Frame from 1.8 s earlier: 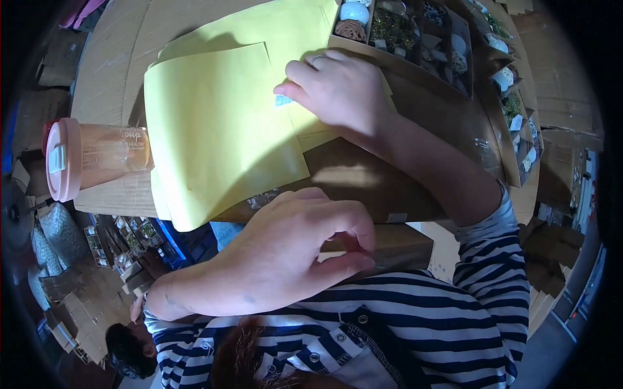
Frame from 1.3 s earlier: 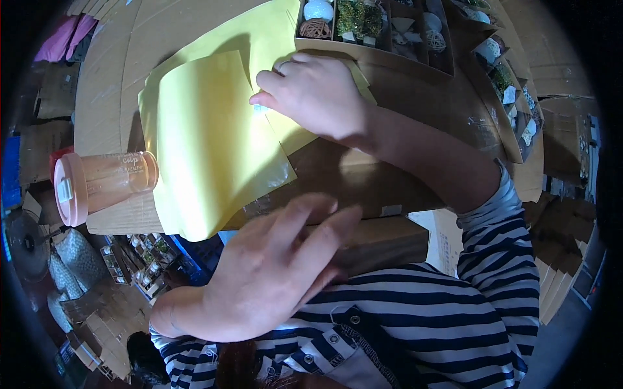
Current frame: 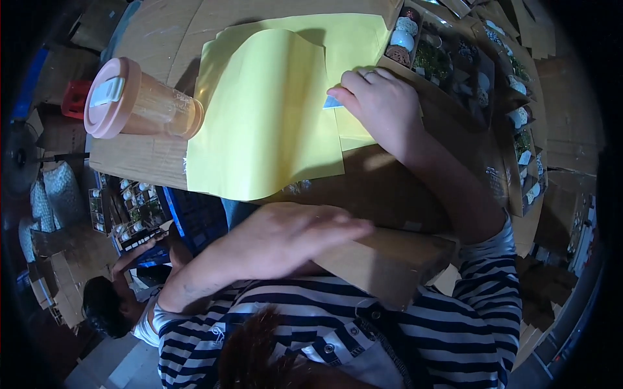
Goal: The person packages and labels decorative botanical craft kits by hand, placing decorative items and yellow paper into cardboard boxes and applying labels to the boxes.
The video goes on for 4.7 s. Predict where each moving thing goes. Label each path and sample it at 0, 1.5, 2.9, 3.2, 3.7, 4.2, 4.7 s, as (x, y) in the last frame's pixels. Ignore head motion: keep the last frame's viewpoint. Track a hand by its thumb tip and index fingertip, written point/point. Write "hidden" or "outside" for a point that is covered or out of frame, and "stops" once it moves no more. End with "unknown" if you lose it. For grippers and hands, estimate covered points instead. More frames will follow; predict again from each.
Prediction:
small metal blade: (332, 102) (328, 140) (349, 113) (355, 107) (365, 110) (321, 123) (316, 123)
closed brown cardboard box: (382, 263) (389, 255) hidden hidden hidden (417, 262) (416, 260)
left hand: (325, 259)/(360, 221) (315, 163)/(312, 140) (434, 227)/(434, 213) (445, 236)/(452, 221) (435, 257)/(451, 245) (393, 265)/(400, 249) (396, 262)/(401, 251)
right hand: (333, 93)/(352, 92) (328, 130)/(347, 123) (347, 101)/(363, 99) (354, 95)/(370, 94) (354, 100)/(367, 98) (321, 112)/(338, 105) (315, 113)/(332, 107)

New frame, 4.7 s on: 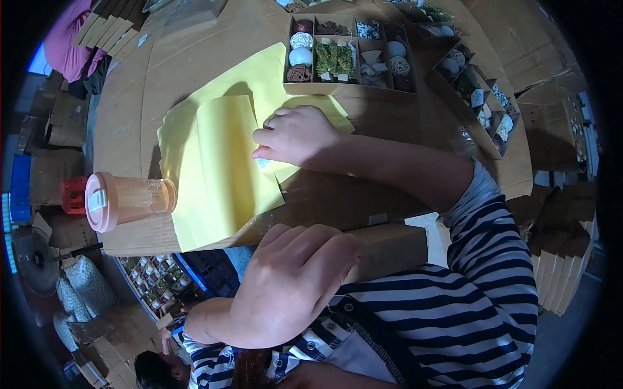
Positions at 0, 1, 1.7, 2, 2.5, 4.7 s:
small metal blade: (263, 162) (263, 162) (277, 159) (278, 160) (277, 146) (275, 134)
closed brown cardboard box: (382, 251) (354, 256) (346, 253) stops
curled yellow sticker sheet: (226, 173) (226, 173) (226, 173) (231, 180) (237, 200) (231, 198)
left hand: (350, 261)/(346, 251) (288, 264)/(295, 237) (340, 268)/(352, 244) (256, 160)/(248, 136) (270, 171)/(261, 150) (260, 157)/(247, 126)
right hand: (258, 155)/(271, 143) (263, 153)/(275, 142) (272, 152)/(285, 137) (275, 149)/(287, 135) (277, 136)/(289, 126) (276, 124)/(289, 118)

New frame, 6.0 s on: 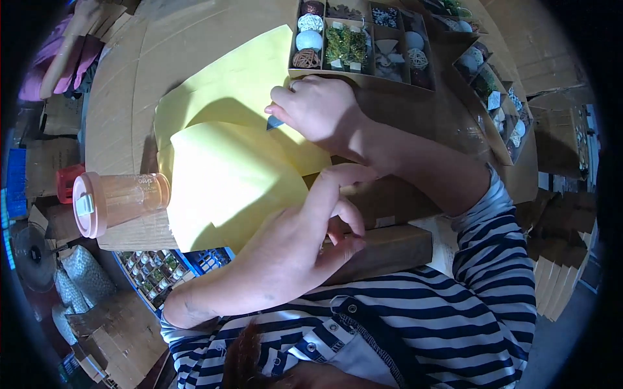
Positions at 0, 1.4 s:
closed brown cardboard box: (382, 253) (363, 263)
left hand: (356, 247)/(362, 176) (320, 256)/(317, 245)

